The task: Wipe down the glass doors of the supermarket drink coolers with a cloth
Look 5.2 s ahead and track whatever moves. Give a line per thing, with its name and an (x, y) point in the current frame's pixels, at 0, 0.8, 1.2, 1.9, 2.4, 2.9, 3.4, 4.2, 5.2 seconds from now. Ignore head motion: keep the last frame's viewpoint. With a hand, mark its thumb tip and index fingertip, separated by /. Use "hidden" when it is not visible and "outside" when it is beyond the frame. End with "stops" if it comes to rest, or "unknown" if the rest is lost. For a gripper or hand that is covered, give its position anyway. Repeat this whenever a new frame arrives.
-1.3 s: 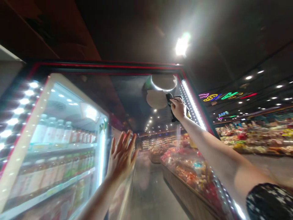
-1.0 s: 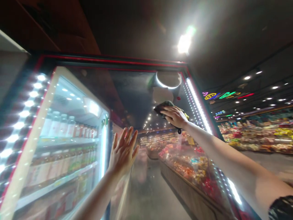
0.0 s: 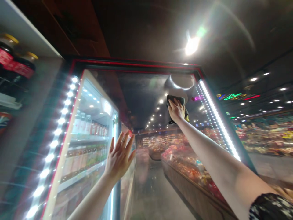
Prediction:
dark grey and yellow cleaning cloth: (177, 108) (163, 111) (157, 115) (133, 116) (118, 119) (105, 111) (96, 117) (145, 116) (175, 119)
left hand: (133, 149)/(133, 135) (128, 156)/(128, 141) unknown
right hand: (168, 107)/(166, 101) (154, 112)/(151, 107) (146, 115)/(143, 110) (126, 120)/(122, 118) (102, 124)/(98, 122) (86, 113)/(84, 111) (76, 122)/(71, 120) (129, 119)/(126, 113) (167, 118)/(165, 111)

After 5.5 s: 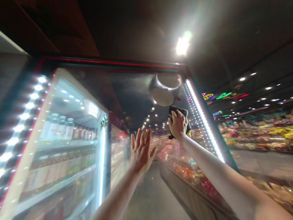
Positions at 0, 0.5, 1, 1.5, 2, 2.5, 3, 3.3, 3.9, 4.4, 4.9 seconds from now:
dark grey and yellow cleaning cloth: (179, 120) (184, 121) (192, 114) (195, 117) (193, 122) (183, 129) (175, 133) (177, 123) (148, 132) (128, 143) (113, 153)
left hand: (154, 146)/(151, 130) (165, 143)/(164, 128) (172, 142)/(174, 129) (176, 142)/(178, 129) (173, 147)/(174, 132) (164, 154)/(162, 139) (154, 163)/(150, 147) (148, 168)/(145, 151) (127, 172)/(123, 154) (100, 181)/(96, 163) (71, 193)/(64, 173)
right hand: (168, 117)/(168, 110) (177, 117)/(175, 111) (186, 112)/(185, 106) (189, 115)/(189, 109) (186, 122)/(183, 115) (175, 131)/(170, 126) (168, 135)/(161, 131) (166, 123)/(163, 118) (142, 135)/(137, 130) (121, 150)/(115, 142) (102, 159)/(94, 153)

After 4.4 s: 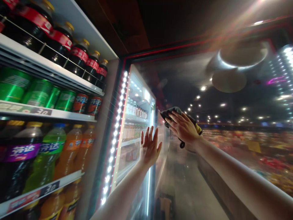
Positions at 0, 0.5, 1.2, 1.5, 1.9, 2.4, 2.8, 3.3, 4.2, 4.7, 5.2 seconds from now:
dark grey and yellow cleaning cloth: (180, 122) (168, 126) (156, 116) (142, 127) (135, 124) (132, 127) (128, 110) (131, 128) (154, 128) (176, 128) (189, 131)
left hand: (159, 142)/(157, 129) (144, 142)/(141, 130) (128, 147)/(125, 135) (126, 150)/(123, 137) (120, 152)/(117, 139) (114, 150)/(110, 137) (110, 144)/(109, 132) (108, 145)/(107, 132) (127, 144)/(123, 131) (141, 141)/(137, 128) (161, 138)/(158, 124)
right hand: (174, 126)/(169, 118) (160, 129)/(155, 122) (147, 116)/(145, 112) (132, 129)/(128, 126) (125, 128)/(121, 125) (122, 130)/(118, 127) (115, 110)/(113, 104) (121, 130)/(116, 127) (141, 134)/(138, 127) (166, 130)/(161, 123) (181, 131)/(174, 123)

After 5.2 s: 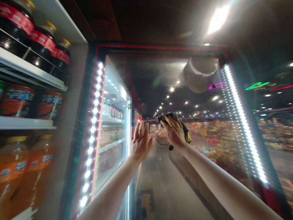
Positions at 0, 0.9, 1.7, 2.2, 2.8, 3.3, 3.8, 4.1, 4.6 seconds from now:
dark grey and yellow cleaning cloth: (174, 126) (213, 134) (235, 123) (236, 118) (247, 112) (258, 143) (239, 142) (231, 130) (222, 138)
left hand: (150, 138)/(148, 124) (179, 136)/(182, 124) (196, 133)/(204, 122) (198, 132)/(207, 122) (199, 132)/(205, 122) (200, 133)/(206, 122) (199, 134)/(204, 123) stops
right hand: (167, 128)/(161, 121) (207, 130)/(201, 123) (229, 123)/(226, 115) (232, 118)/(225, 111) (237, 112)/(231, 106) (247, 140)/(239, 132) (232, 140)/(229, 131) (225, 131)/(221, 124) (217, 140)/(211, 134)

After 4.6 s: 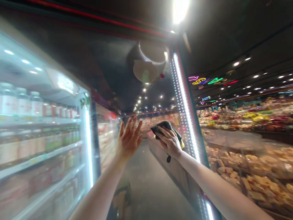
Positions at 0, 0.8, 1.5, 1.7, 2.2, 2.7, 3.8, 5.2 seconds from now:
dark grey and yellow cleaning cloth: (167, 134) (156, 131) (147, 137) (132, 133) (124, 140) (109, 146) (85, 165) (46, 176)
left hand: (141, 135)/(143, 122) (118, 145)/(120, 129) (103, 150)/(103, 134) (100, 149)/(98, 133) (87, 153)/(85, 137) (72, 159)/(66, 142) (8, 196)/(7, 172) (70, 181)/(63, 159)
right hand: (162, 137)/(157, 131) (149, 132)/(143, 125) (139, 139)/(130, 134) (126, 137)/(117, 129) (118, 145)/(108, 139) (104, 153)/(90, 148) (74, 170)/(58, 169) (76, 167)/(73, 162)

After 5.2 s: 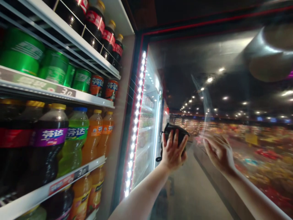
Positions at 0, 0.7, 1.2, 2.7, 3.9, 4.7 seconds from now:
dark grey and yellow cleaning cloth: (174, 138) (154, 128) (147, 134) (167, 147) (181, 137) (225, 156)
left hand: (185, 147)/(186, 132) (166, 135)/(164, 123) (156, 137)/(154, 126) (173, 151)/(173, 139) (190, 140)/(186, 129) (234, 170)/(240, 155)
right hand: (204, 141)/(199, 136) (195, 155)/(188, 147) (196, 156)/(190, 149) (198, 156)/(189, 150) (253, 181)/(240, 173) (280, 189)/(262, 176)

